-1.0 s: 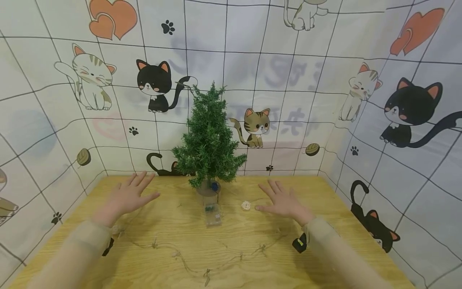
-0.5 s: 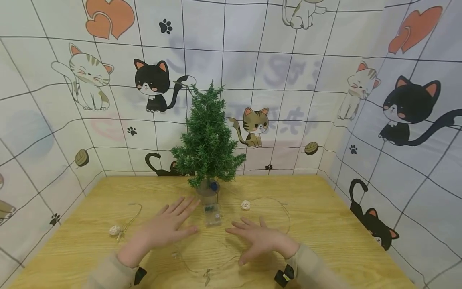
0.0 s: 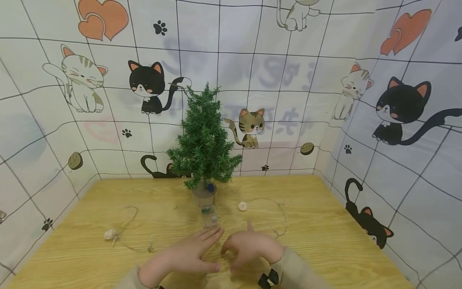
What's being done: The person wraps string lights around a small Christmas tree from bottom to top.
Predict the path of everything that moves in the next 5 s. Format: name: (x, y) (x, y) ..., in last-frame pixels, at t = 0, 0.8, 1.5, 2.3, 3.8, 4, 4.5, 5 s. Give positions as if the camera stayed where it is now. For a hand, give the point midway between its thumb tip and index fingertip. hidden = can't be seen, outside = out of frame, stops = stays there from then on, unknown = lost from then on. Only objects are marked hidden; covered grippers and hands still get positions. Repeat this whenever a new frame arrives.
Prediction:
string lights with white woven balls: (217, 267) (220, 249) (210, 224) (189, 208) (161, 198) (162, 209) (184, 233) (188, 231)
left hand: (225, 246) (226, 245) (213, 217) (179, 205) (117, 188) (128, 196) (181, 198) (199, 190)
right hand: (229, 264) (228, 250) (222, 236) (227, 224) (238, 225) (236, 228) (227, 218) (226, 218)

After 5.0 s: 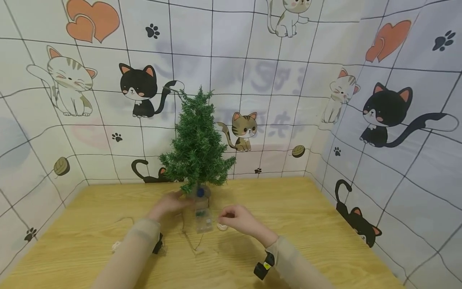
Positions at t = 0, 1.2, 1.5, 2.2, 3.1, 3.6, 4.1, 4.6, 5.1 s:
string lights with white woven balls: (186, 235) (190, 246) (186, 242) (171, 247) (168, 216) (145, 183) (133, 150) (127, 135) (125, 134)
small potted Christmas tree: (198, 149) (205, 158) stops
left hand: (192, 194) (190, 209) (181, 211) (171, 237) (162, 229) (136, 188) (127, 150) (123, 138) (119, 126)
right hand: (220, 221) (217, 236) (216, 229) (207, 210) (214, 196) (209, 184) (204, 164) (220, 152) (234, 148)

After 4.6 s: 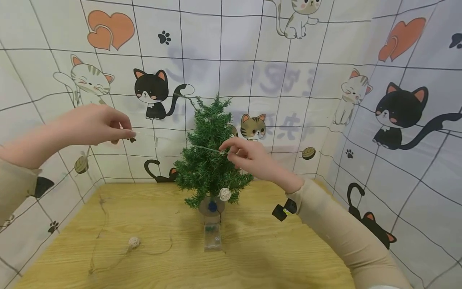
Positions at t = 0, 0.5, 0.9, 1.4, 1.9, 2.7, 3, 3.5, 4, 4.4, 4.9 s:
string lights with white woven balls: (139, 136) (137, 135) (137, 122) (147, 86) (142, 97) (140, 127) (140, 116) (151, 78) (180, 42) (189, 48) (191, 67)
left hand: (135, 138) (131, 127) (125, 124) (126, 87) (121, 94) (121, 126) (123, 115) (136, 73) (169, 49) (181, 54) (184, 71)
right hand: (226, 153) (240, 149) (242, 149) (241, 149) (253, 145) (259, 146) (263, 147) (260, 142) (261, 131) (262, 128) (261, 133)

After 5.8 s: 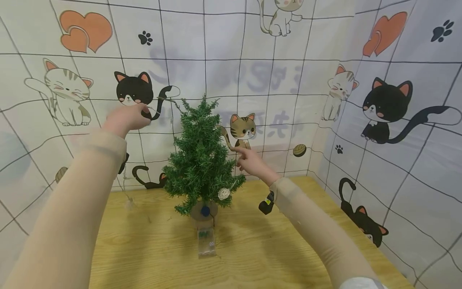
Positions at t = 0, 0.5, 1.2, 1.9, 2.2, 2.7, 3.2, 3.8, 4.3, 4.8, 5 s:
string lights with white woven balls: (156, 113) (150, 126) (141, 141) (123, 148) (123, 151) (122, 154) (128, 155) (149, 164) (157, 168) (150, 196) (149, 198)
left hand: (150, 116) (139, 129) (121, 147) (98, 154) (94, 154) (100, 158) (122, 167) (147, 180) (151, 189) (134, 231) (113, 250)
right hand: (238, 154) (234, 164) (235, 178) (230, 177) (235, 171) (236, 164) (190, 156) (159, 165) (165, 165) (176, 152) (178, 153)

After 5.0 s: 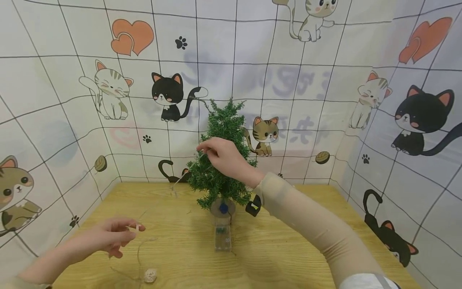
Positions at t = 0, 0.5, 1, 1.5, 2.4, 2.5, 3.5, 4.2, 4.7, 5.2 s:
string lights with white woven balls: (175, 189) (168, 185) (172, 179) (174, 178) (169, 179) (172, 176) (199, 165) (202, 153) (216, 147) (224, 137)
left hand: (141, 232) (101, 208) (106, 184) (95, 167) (81, 157) (81, 156) (123, 149) (162, 119) (197, 109) (211, 98)
right hand: (204, 150) (208, 160) (218, 166) (215, 182) (212, 191) (215, 183) (240, 168) (245, 171) (242, 173) (252, 169)

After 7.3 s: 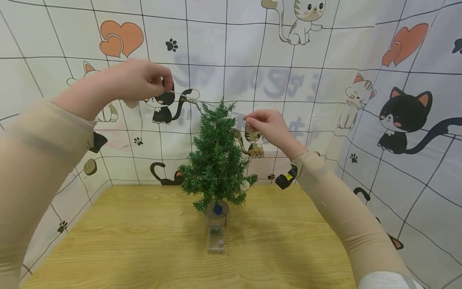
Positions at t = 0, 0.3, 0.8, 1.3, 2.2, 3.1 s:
string lights with white woven balls: (227, 112) (228, 104) (234, 91) (236, 95) (237, 102) (232, 131)
left hand: (169, 88) (168, 74) (179, 63) (183, 75) (194, 89) (190, 113)
right hand: (248, 119) (251, 117) (252, 116) (254, 118) (254, 123) (247, 138)

